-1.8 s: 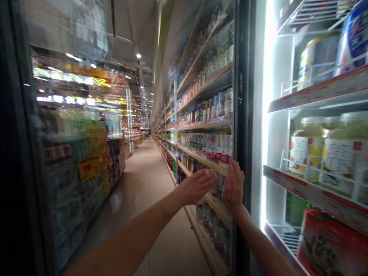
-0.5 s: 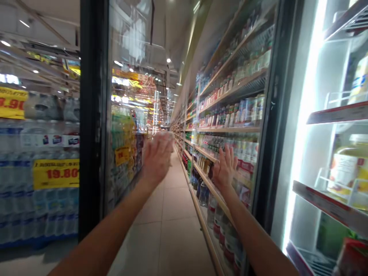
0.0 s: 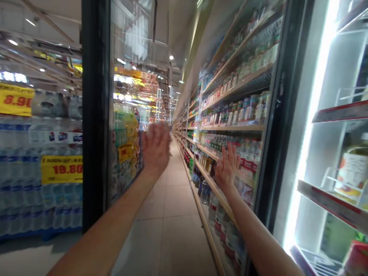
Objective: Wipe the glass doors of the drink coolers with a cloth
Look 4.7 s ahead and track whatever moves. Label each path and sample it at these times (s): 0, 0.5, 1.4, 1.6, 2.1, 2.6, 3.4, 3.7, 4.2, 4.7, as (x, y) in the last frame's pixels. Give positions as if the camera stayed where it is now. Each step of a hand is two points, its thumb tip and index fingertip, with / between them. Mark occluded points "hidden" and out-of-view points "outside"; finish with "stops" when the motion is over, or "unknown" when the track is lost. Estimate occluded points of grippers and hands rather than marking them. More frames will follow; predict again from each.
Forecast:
small white cloth: (162, 130) (199, 122) (235, 145) (230, 162) (195, 153) (164, 171) (163, 190) (168, 173) (187, 166) (193, 153)
left hand: (167, 143)/(168, 128) (206, 137)/(213, 123) (231, 165)/(240, 159) (225, 170)/(236, 165) (189, 174)/(203, 166) (157, 182)/(171, 176) (153, 200)/(167, 194) (161, 191)/(174, 182) (182, 179)/(195, 171) (189, 170)/(200, 161)
right hand: (220, 159)/(221, 146) (231, 158)/(237, 144) (256, 166)/(262, 153) (245, 168)/(250, 155) (220, 167)/(223, 153) (201, 168)/(201, 153) (191, 172)/(188, 158) (196, 177)/(194, 162) (205, 176)/(204, 162) (213, 176)/(214, 162)

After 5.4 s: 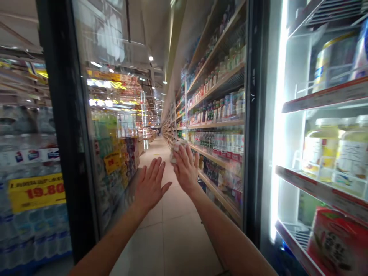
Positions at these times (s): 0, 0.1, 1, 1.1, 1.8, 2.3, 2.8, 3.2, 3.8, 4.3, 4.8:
small white cloth: (179, 149) (207, 150) (218, 156) (233, 162) (204, 179) (219, 191) (213, 189) (164, 210) (114, 216) (103, 190) (176, 142)
left hand: (170, 182)/(163, 163) (171, 181)/(165, 163) (171, 190)/(165, 172) (171, 192)/(166, 174) (168, 201)/(165, 185) (165, 212)/(164, 196) (152, 227)/(155, 211) (122, 255)/(123, 232) (101, 245)/(92, 227) (102, 220)/(90, 201) (121, 196)/(108, 178)
right hand: (177, 164)/(176, 152) (203, 161)/(203, 149) (211, 170)/(210, 158) (221, 169)/(226, 156) (204, 194)/(200, 186) (212, 206)/(211, 196) (207, 204)/(206, 193) (169, 224)/(157, 218) (116, 235)/(105, 226) (108, 201)/(95, 196) (173, 160)/(169, 147)

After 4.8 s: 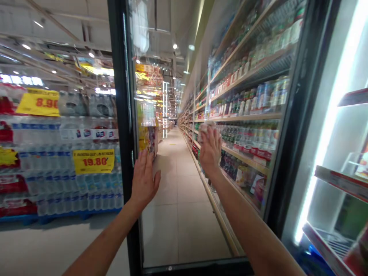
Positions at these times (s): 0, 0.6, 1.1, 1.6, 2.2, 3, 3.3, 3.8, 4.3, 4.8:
small white cloth: (208, 130) (208, 146) (246, 133) (260, 126) (218, 126) (207, 125) (238, 115) (212, 116) (225, 118) (223, 105)
left hand: (160, 172)/(153, 155) (177, 159)/(169, 141) (186, 145)/(175, 126) (185, 145)/(175, 127) unknown
right hand: (203, 148)/(200, 135) (212, 157)/(207, 145) (238, 147)/(242, 133) (245, 139)/(252, 124) (221, 139)/(216, 127) (210, 138)/(203, 127) (226, 129)/(231, 112) (212, 131)/(208, 117) (227, 131)/(221, 120) (225, 119)/(219, 107)

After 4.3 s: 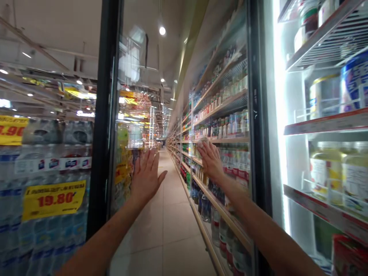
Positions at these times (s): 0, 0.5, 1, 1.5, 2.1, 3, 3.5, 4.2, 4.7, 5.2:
small white cloth: (203, 144) (200, 134) (182, 133) (169, 122) (154, 135) (192, 165) (226, 158) (210, 168) (223, 170) (234, 166)
left hand: (163, 169)/(158, 152) (160, 161)/(154, 145) (148, 160)/(144, 143) (127, 164)/(120, 143) (126, 164)/(119, 145) (173, 177)/(174, 163) (174, 178)/(173, 163) stops
right hand: (206, 157)/(200, 146) (202, 146)/(197, 135) (181, 146)/(174, 134) (163, 137)/(156, 124) (158, 152)/(148, 142) (196, 176)/(187, 167) (220, 170)/(220, 158) (214, 181)/(209, 171) (221, 182)/(218, 171) (224, 179)/(224, 168)

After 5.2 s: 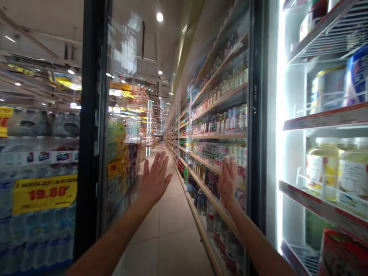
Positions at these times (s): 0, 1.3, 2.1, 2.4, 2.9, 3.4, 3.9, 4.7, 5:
small white cloth: (229, 161) (238, 125) (187, 102) (131, 111) (114, 115) (129, 123) (154, 138) (193, 155) (197, 165)
left hand: (171, 173)/(168, 157) (160, 153)/(156, 137) (135, 154)/(134, 139) (115, 151)/(112, 131) (82, 141)/(72, 117) (98, 146)/(91, 124) (126, 162)/(125, 141) (164, 183)/(164, 167) (167, 184)/(165, 166)
right hand: (219, 175)/(220, 163) (229, 134)/(230, 122) (180, 117)/(175, 102) (139, 124)/(126, 114) (114, 134)/(103, 126) (131, 144)/(121, 135) (161, 158)/(150, 149) (196, 170)/(190, 160) (197, 180)/(193, 167)

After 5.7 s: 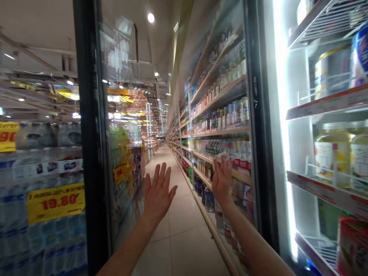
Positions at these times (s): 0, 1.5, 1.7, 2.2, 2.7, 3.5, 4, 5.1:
small white cloth: (221, 160) (198, 169) (241, 163) (232, 157) (186, 162) (117, 200) (159, 211) (213, 176)
left hand: (174, 184)/(171, 168) (176, 186)/(173, 170) (176, 187)/(173, 171) (177, 187)/(174, 171) (155, 194)/(145, 176) (109, 229)/(96, 208) (139, 225)/(133, 205) (183, 210)/(177, 194)
right hand: (213, 174)/(212, 161) (203, 182)/(195, 172) (231, 172)/(231, 159) (222, 170)/(223, 157) (188, 178)/(181, 166) (123, 217)/(109, 211) (165, 216)/(152, 213) (209, 192)/(205, 179)

